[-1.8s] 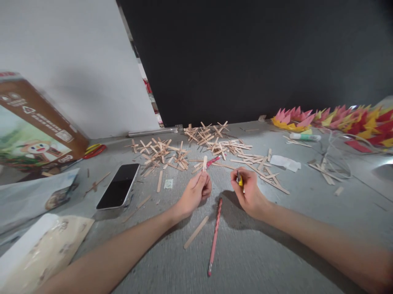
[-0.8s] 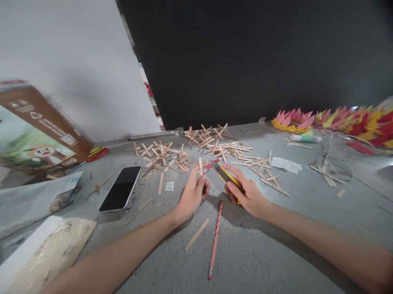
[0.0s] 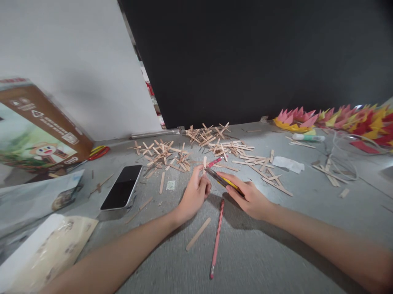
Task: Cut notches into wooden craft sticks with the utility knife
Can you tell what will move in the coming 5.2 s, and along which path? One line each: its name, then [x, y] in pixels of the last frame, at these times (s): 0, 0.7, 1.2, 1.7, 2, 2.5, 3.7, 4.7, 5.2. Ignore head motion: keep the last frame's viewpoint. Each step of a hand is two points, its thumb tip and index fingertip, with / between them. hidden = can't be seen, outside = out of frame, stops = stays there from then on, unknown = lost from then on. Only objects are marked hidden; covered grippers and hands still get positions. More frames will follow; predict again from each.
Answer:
right hand: [229, 188]/[218, 175] [231, 182]/[219, 174] [230, 191]/[220, 175] [230, 191]/[220, 175] [231, 191]/[220, 175] [231, 192]/[220, 176] [231, 182]/[220, 173] [229, 180]/[219, 171] [227, 183]/[219, 172]

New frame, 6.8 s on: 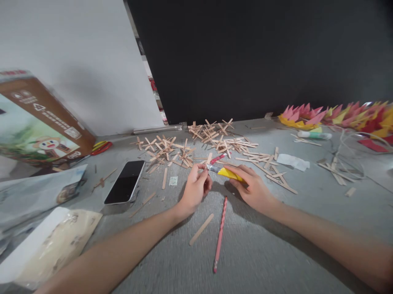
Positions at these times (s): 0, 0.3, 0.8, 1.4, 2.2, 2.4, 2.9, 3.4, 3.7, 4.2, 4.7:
yellow utility knife: [229, 174] [230, 173] [229, 173] [229, 172] [240, 165] [244, 166] [237, 181] [232, 176] [232, 177] [229, 178] [228, 179]
wooden craft stick: [208, 163] [209, 162] [210, 164] [210, 163] [211, 162] [210, 179] [213, 173] [199, 165] [201, 162] [205, 162] [206, 161]
left hand: [209, 168]/[206, 170] [210, 169]/[209, 172] [211, 171]/[211, 173] [211, 170]/[211, 171] [211, 169]/[212, 175] [219, 178]/[221, 185] [221, 176]/[220, 180] [212, 169]/[209, 175] [212, 169]/[212, 177] [212, 171]/[214, 178] [213, 170]/[214, 180]
right hand: [233, 179]/[223, 167] [235, 178]/[226, 167] [233, 178]/[223, 167] [234, 177]/[224, 166] [240, 168]/[234, 158] [236, 171]/[235, 168] [228, 183]/[231, 189] [231, 184]/[226, 170] [235, 184]/[224, 169] stops

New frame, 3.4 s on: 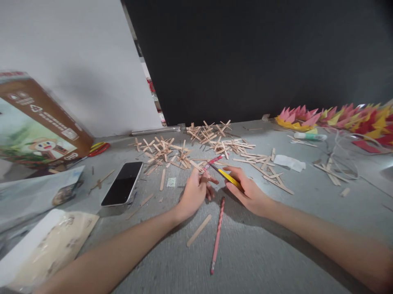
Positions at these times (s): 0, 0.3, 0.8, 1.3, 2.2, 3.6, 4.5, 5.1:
wooden craft stick: [197, 167] [199, 163] [202, 163] [204, 163] [202, 162] [202, 167] [214, 206] [228, 249]
left hand: [210, 170]/[207, 176] [210, 170]/[210, 178] [210, 172]/[211, 179] [211, 171]/[211, 181] [211, 171]/[211, 179] [212, 173]/[196, 155] [234, 250]/[269, 219] [237, 257]/[213, 210]
right hand: [229, 185]/[223, 171] [232, 185]/[221, 170] [231, 186]/[219, 171] [231, 187]/[220, 173] [232, 177]/[220, 171] [231, 177]/[223, 163] [229, 181]/[222, 166] [229, 181]/[221, 167]

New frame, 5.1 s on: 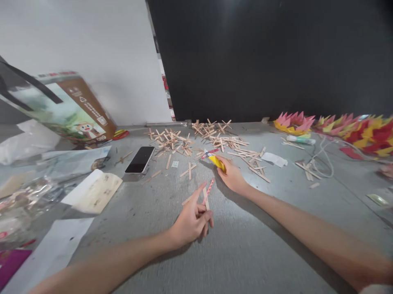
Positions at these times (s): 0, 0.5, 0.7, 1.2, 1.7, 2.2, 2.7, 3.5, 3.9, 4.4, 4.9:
pink pencil: [208, 193] [208, 193] [208, 193] [208, 193] [208, 193] [208, 193] [208, 205] [225, 191] [219, 197] [218, 194] [216, 196]
wooden craft stick: [206, 200] [204, 194] [199, 188] [181, 168] [176, 163] stops
wooden craft stick: [188, 199] [188, 199] [188, 199] [188, 199] [188, 199] [188, 199] [195, 197] [196, 189] stops
left hand: [214, 210]/[203, 185] [211, 207]/[197, 182] [208, 199]/[199, 183] [178, 177]/[176, 178] [184, 176]/[188, 175] [187, 184]/[195, 180] [197, 204]/[205, 203] [199, 198]/[202, 186] [201, 201]/[202, 179] stops
right hand: [220, 168]/[215, 156] [219, 168]/[214, 157] [219, 169]/[213, 157] [220, 168]/[215, 158] [219, 170]/[213, 158] [220, 169]/[213, 158] [211, 187]/[210, 186] [210, 177]/[212, 183] [204, 190]/[206, 191] stops

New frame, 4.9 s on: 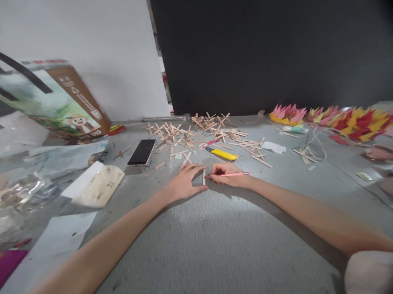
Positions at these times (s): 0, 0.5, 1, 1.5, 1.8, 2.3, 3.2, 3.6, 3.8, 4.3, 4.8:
left hand: [208, 188]/[207, 168] [201, 177]/[203, 163] [207, 187]/[206, 167] [206, 187]/[206, 167] [206, 187]/[206, 167] [207, 187]/[205, 167] [206, 186]/[205, 168] [197, 173]/[201, 163] [204, 183]/[205, 167] stops

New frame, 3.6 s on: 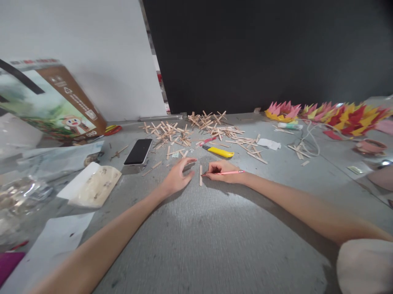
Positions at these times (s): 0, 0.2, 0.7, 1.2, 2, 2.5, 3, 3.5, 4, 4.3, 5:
left hand: [194, 172]/[197, 161] [201, 181]/[202, 165] [202, 183]/[202, 166] [202, 183]/[202, 166] [202, 183]/[202, 166] [201, 183]/[202, 166] [201, 183]/[202, 166] [201, 183]/[202, 166] [201, 183]/[202, 166] [202, 183]/[203, 167] [197, 175]/[195, 178]

